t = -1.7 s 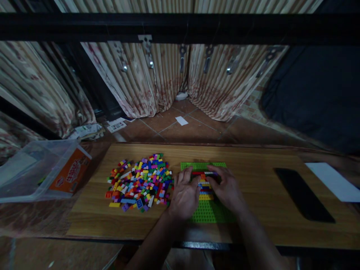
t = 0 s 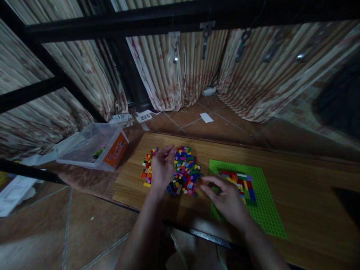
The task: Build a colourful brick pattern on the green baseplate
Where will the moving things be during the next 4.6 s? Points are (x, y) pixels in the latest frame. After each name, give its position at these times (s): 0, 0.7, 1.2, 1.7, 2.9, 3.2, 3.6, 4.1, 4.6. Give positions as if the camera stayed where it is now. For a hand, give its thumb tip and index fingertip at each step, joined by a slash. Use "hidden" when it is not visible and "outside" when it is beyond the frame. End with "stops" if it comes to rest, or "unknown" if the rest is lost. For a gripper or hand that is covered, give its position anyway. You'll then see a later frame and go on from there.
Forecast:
white narrow brick: hidden (179, 190) (180, 188) hidden (244, 178) stops
left hand: (174, 151)/(175, 147) (165, 151)/(167, 147) (169, 152)/(170, 148) (207, 171)/(209, 166) (233, 181)/(240, 174) (233, 181)/(240, 174) (233, 181)/(240, 174) (233, 185)/(243, 177) (233, 185)/(243, 178)
right hand: (204, 185)/(201, 181) (180, 195)/(179, 185) (180, 193)/(180, 185) (204, 179)/(206, 172) (251, 180)/(246, 178) (250, 179)/(247, 176) (250, 179)/(246, 176) (248, 180)/(246, 176) (250, 176)/(248, 173)

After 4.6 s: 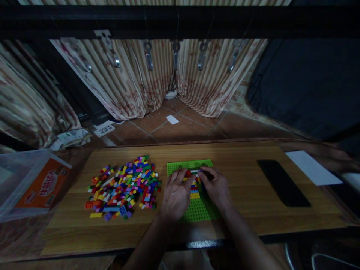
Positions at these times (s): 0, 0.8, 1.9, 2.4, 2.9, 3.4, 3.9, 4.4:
red narrow brick: hidden hidden (143, 198) (146, 191) (150, 190) (201, 179) (203, 180) (203, 182)
left hand: (188, 186)/(195, 176) (176, 178)/(181, 165) (112, 173)/(115, 166) (115, 173)/(120, 166) (123, 173)/(128, 167) (155, 177)/(160, 171) (172, 182)/(178, 175) (173, 183)/(179, 177)
right hand: (200, 172)/(200, 169) (208, 166)/(206, 165) (158, 194)/(153, 189) (147, 203)/(140, 201) (145, 192)/(142, 189) (200, 172)/(200, 168) (202, 175)/(203, 171) (201, 175)/(203, 172)

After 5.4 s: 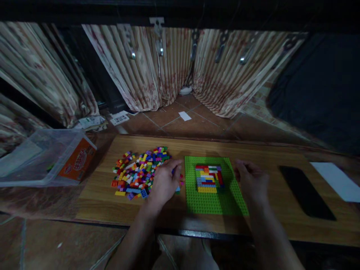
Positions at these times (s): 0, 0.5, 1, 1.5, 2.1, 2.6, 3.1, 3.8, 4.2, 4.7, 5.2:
long light blue brick: (133, 191) hidden hidden hidden (128, 195) hidden hidden (227, 170) (224, 172) stops
left hand: (179, 166)/(185, 163) (145, 157)/(150, 153) (141, 158)/(146, 154) (113, 156)/(114, 150) (56, 169)/(53, 164) (66, 165)/(63, 161) (80, 162)/(76, 157) (140, 157)/(140, 154) (200, 179)/(203, 175) (200, 181)/(203, 173) (197, 184)/(201, 174)
right hand: (236, 159)/(236, 167) (183, 183)/(181, 182) (177, 189)/(174, 186) (174, 178)/(171, 176) (135, 196)/(132, 195) (134, 191)/(133, 189) (134, 189)/(132, 190) (222, 172)/(225, 169) (228, 174)/(222, 176) (224, 173)/(219, 176) (222, 174)/(218, 176)

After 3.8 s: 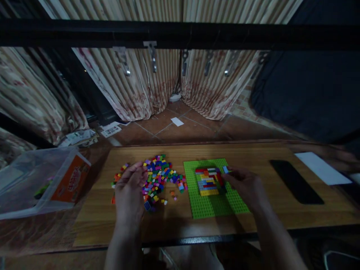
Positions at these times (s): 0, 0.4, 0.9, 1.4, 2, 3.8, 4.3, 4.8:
long light blue brick: (226, 170) (223, 173) (221, 176) (221, 175) (229, 179) stops
yellow narrow brick: hidden hidden hidden hidden hidden hidden (196, 177) (239, 168)
left hand: (142, 168)/(141, 165) (203, 183)/(204, 178) (203, 184)/(205, 177) (199, 189)/(203, 178) (203, 186)/(207, 178) (151, 177)/(155, 169) (193, 177)/(194, 176) (204, 176)/(207, 173)
right hand: (222, 173)/(224, 170) (227, 174)/(222, 177) (224, 174)/(219, 177) (221, 174)/(219, 177) (240, 162)/(234, 167) unknown

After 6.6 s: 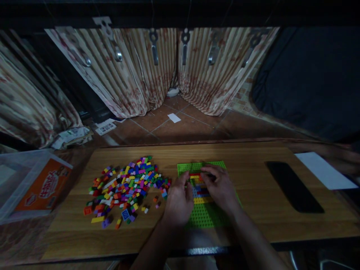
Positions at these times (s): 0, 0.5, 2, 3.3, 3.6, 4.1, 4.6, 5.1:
small light blue brick: hidden hidden hidden (178, 190) (210, 178) (211, 183) (211, 183) (215, 178)
left hand: (190, 184)/(191, 173) (191, 186)/(190, 173) (146, 175)/(149, 168) (172, 186)/(173, 186) (172, 192)/(177, 192) (174, 192)/(178, 195) (176, 197)/(178, 198) (175, 195)/(178, 197)
right hand: (204, 173)/(201, 170) (201, 175)/(197, 173) (162, 198)/(162, 193) (180, 194)/(176, 185) (211, 182)/(208, 177) (213, 185)/(210, 182) (213, 185)/(211, 181) (213, 182)/(214, 173)

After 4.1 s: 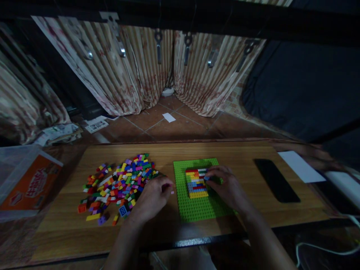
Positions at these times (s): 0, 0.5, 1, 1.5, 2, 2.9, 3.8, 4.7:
small light blue brick: (206, 178) (206, 178) (209, 174) stops
left hand: (171, 187)/(175, 190) (174, 192)/(175, 193) (172, 190)/(175, 192) (173, 189)/(175, 192) (172, 190)/(176, 192) (149, 191)/(155, 188) (101, 182)/(108, 176) (92, 179)/(97, 174)
right hand: (208, 180)/(205, 178) (207, 180)/(206, 176) (207, 178)/(209, 170) (207, 174)/(209, 167) (205, 174)/(208, 168) (176, 201)/(172, 200) (160, 190)/(155, 185) (122, 217)/(117, 214)

